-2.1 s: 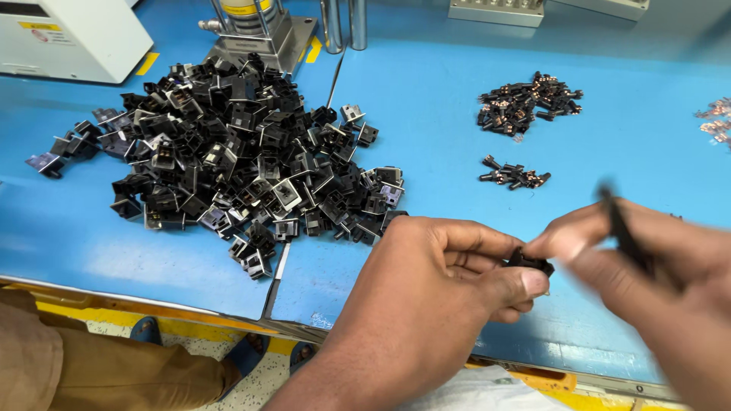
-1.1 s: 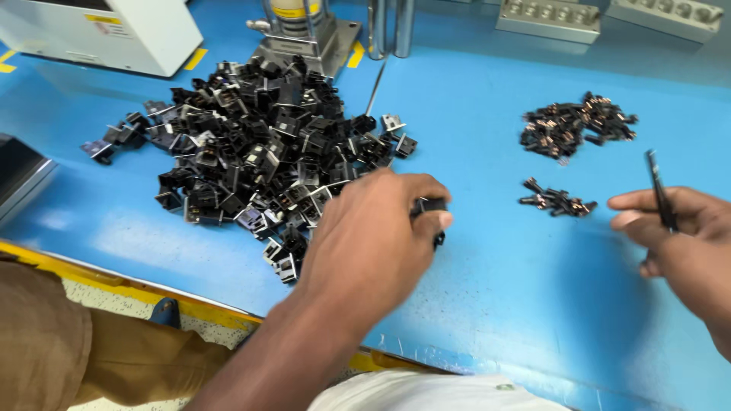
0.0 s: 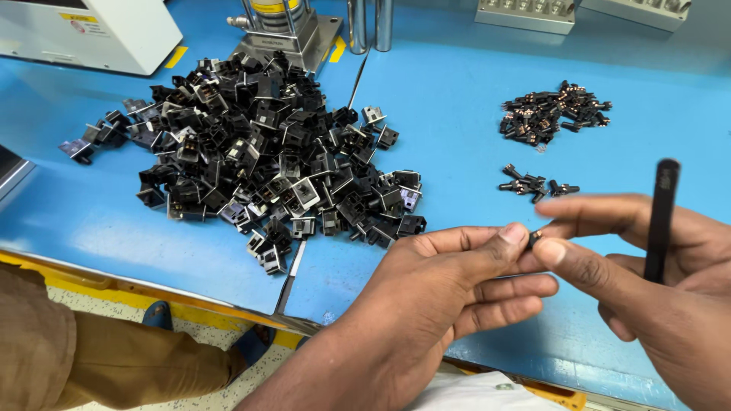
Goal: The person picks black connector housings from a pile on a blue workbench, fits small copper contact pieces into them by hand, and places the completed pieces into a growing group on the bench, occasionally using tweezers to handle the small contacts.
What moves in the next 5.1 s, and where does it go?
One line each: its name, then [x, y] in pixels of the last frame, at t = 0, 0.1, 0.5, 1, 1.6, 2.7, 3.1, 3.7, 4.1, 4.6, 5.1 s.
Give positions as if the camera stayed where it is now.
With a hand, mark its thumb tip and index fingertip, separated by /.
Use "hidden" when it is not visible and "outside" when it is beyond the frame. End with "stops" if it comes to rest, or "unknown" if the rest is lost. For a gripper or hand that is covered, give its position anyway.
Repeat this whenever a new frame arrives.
black tweezers: [660, 223] [654, 244] [608, 200] [608, 154] [584, 142] [665, 206] outside [672, 274] outside [698, 176] [644, 185]
small black plastic plunger: [533, 239] [529, 233] [543, 226] [560, 217] stops
small black plastic plunger: hidden hidden hidden hidden hidden hidden [672, 249] [616, 182] [636, 254] [561, 248] [542, 247]
small copper contact: hidden hidden hidden hidden hidden hidden [655, 292] [647, 254] [643, 231] [565, 243] [546, 245]
left hand: [511, 230]/[534, 252] [507, 235]/[529, 257] [519, 262]/[517, 266] [534, 210]/[511, 189] [527, 217]/[497, 158] [534, 195]/[519, 172] [687, 238]/[657, 217] [631, 180]/[616, 187] [635, 253]/[644, 257] [538, 236]/[554, 249] [518, 221]/[529, 238]
right hand: [548, 244]/[546, 208] [542, 241]/[540, 218] [562, 224]/[573, 223] [572, 179]/[567, 168] [569, 159]/[560, 151] [616, 230]/[616, 224] [694, 316]/[674, 295] [636, 289]/[628, 282] [680, 237]/[656, 236] [589, 227]/[597, 229] [566, 236]/[577, 229]

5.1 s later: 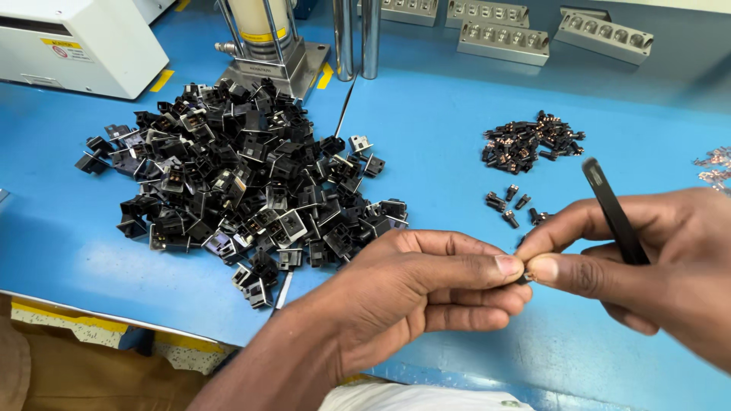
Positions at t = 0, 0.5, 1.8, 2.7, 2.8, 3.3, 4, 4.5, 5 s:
black tweezers: [617, 217] [692, 262] [679, 288] [623, 261] [621, 258] stops
small black plastic plunger: [524, 276] [563, 261] [542, 244] stops
bunch of small black plungers: hidden hidden hidden hidden hidden hidden [699, 307] [640, 347] [685, 340]
left hand: [501, 256]/[512, 271] [546, 258]/[553, 265] [496, 272]/[491, 260] outside [725, 127]/[700, 108] outside [649, 259]/[715, 263] [608, 300]/[632, 303] [714, 280]/[715, 310]
right hand: [547, 263]/[557, 256] [597, 275]/[574, 248] [647, 300]/[653, 284] [633, 308]/[633, 276] [643, 329]/[648, 294] outside/[728, 356] outside [625, 259]/[588, 224] outside

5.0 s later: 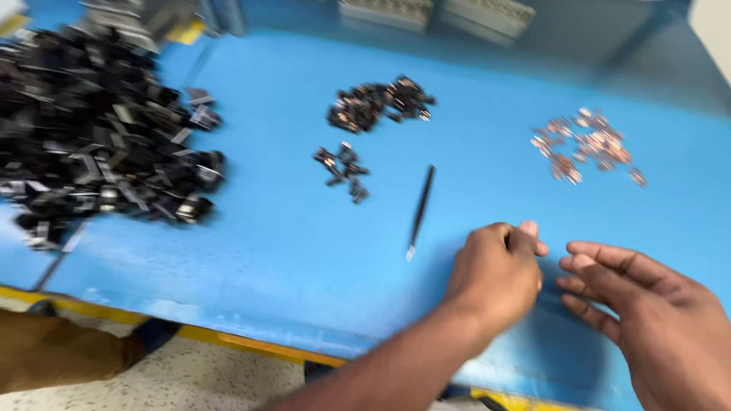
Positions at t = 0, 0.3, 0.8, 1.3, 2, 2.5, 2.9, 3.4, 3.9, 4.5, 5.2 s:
bunch of small black plungers: [484, 285] [511, 283] [538, 344] [492, 308] [516, 325] [529, 343] [515, 318] [551, 348] [450, 312] [478, 322] [483, 335]
small black plastic plunger: hidden hidden hidden [545, 269] [586, 285] [603, 300] [597, 282] [630, 308] [494, 252] [491, 257] [491, 257]
small black plastic plunger: hidden hidden hidden hidden hidden hidden hidden hidden hidden [486, 269] [509, 264]
small copper contact: hidden hidden hidden [603, 232] [611, 282] [603, 282] [595, 281] [579, 281] hidden hidden hidden
left hand: [522, 233]/[529, 262] [498, 255]/[536, 253] [537, 304]/[556, 289] [509, 251]/[521, 266] [535, 252]/[539, 277] [545, 271]/[553, 287] [543, 250]/[549, 272] [582, 271]/[597, 303] [425, 252]/[470, 272] [477, 270]/[491, 272] [512, 275]/[517, 264]
right hand: [584, 263]/[572, 258] [600, 242]/[591, 227] [599, 165]/[564, 135] [648, 257]/[618, 234] [678, 293]/[633, 268] [640, 285]/[627, 272] [643, 261]/[623, 266] [584, 254]/[566, 268] [493, 236]/[494, 239] [606, 215]/[578, 193] [568, 256]/[547, 244]

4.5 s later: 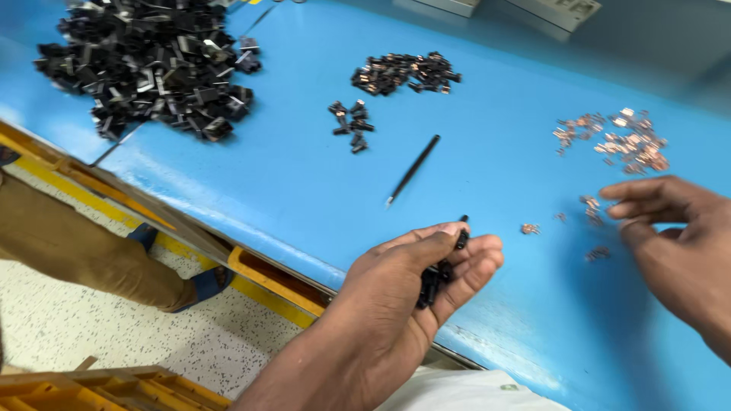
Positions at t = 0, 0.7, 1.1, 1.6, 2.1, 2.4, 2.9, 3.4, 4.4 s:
bunch of small black plungers: [435, 281] [431, 290] [440, 294] [452, 298] [466, 306] [449, 304] [452, 306] [443, 286] [430, 255]
small black plastic plunger: [461, 239] [482, 234] [504, 234] [520, 239] [531, 245] [511, 245] [522, 248] [527, 234] [494, 232]
small copper contact: hidden hidden hidden hidden hidden [535, 256] [539, 242] [541, 229] [492, 238]
left hand: [443, 229]/[462, 239] [468, 233]/[487, 233] [491, 232]/[505, 240] [500, 242]/[516, 252] [510, 241]/[527, 261] [492, 246]/[506, 260] [496, 242]/[513, 260] [498, 235]/[521, 241] [430, 211]/[455, 227]
right hand: [624, 223]/[598, 197] [567, 257]/[548, 242] [578, 273]/[561, 254] [567, 259]/[568, 240] [545, 241]/[541, 229] [558, 241]/[556, 228] [536, 257]/[535, 248] [562, 221]/[536, 234] [556, 226]/[559, 213]

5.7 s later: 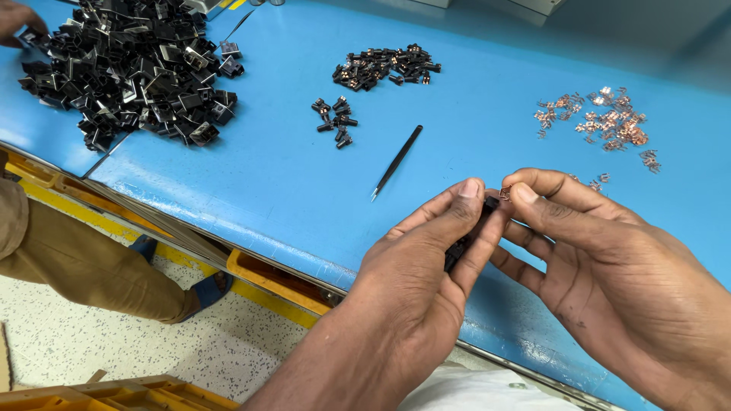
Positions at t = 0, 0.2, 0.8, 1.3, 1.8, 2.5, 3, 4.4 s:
bunch of small black plungers: [458, 250] [458, 258] [476, 274] [431, 273] [461, 266] [459, 269] [424, 271] hidden
small black plastic plunger: [490, 205] [489, 212] [527, 218] [460, 192] stops
small black plastic plunger: hidden hidden hidden hidden [505, 220] [524, 203] [457, 207] [457, 207]
small copper contact: [505, 194] [514, 201] [527, 213] [481, 222] hidden hidden hidden hidden
left hand: [464, 183]/[480, 195] [466, 192]/[479, 205] [502, 213]/[513, 216] [433, 229]/[449, 244] [486, 207]/[500, 231] [496, 208]/[514, 205] [428, 239]/[445, 243] [468, 205]/[483, 207]
right hand: [530, 191]/[508, 200] [534, 194]/[514, 208] [552, 205]/[521, 223] [497, 221]/[512, 216] [576, 245]/[575, 227] [545, 183]/[517, 191] [514, 220]/[521, 211] [548, 201]/[513, 212]

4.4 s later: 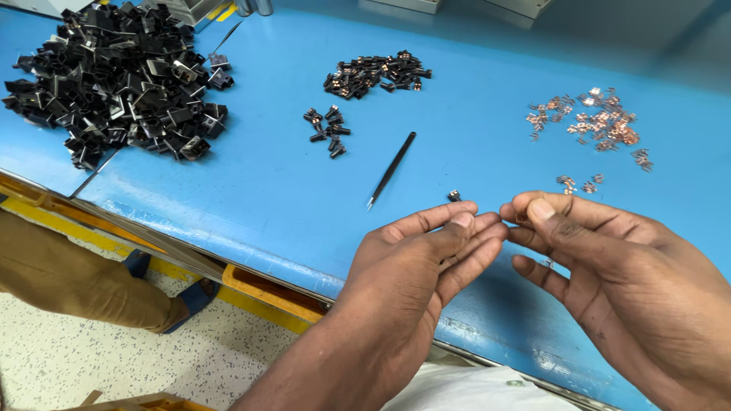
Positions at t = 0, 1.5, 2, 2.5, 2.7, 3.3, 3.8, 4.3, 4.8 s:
bunch of small black plungers: hidden [407, 277] hidden hidden hidden [436, 282] hidden hidden hidden
small black plastic plunger: hidden hidden hidden [533, 234] [534, 239] [518, 214] [494, 201] stops
small black plastic plunger: hidden hidden hidden hidden hidden hidden hidden [478, 252] [505, 238]
small copper contact: hidden hidden hidden [529, 220] [529, 231] [511, 211] [498, 197] stops
small copper contact: hidden hidden hidden [567, 286] [567, 286] [567, 286] [564, 281] [551, 264] [529, 235]
left hand: [465, 212]/[481, 213] [406, 253]/[426, 249] [473, 219]/[492, 239] [501, 220]/[527, 230] [499, 230]/[526, 238] [431, 250]/[451, 247] [454, 248]/[464, 243] [469, 220]/[498, 242] [488, 224]/[505, 238]
right hand: [545, 205]/[510, 217] [522, 211]/[523, 206] [553, 270]/[552, 258] [563, 208]/[537, 219] [549, 214]/[524, 238] [531, 206]/[529, 202] [568, 296]/[572, 283] [583, 260]/[573, 262] [552, 213]/[525, 229]

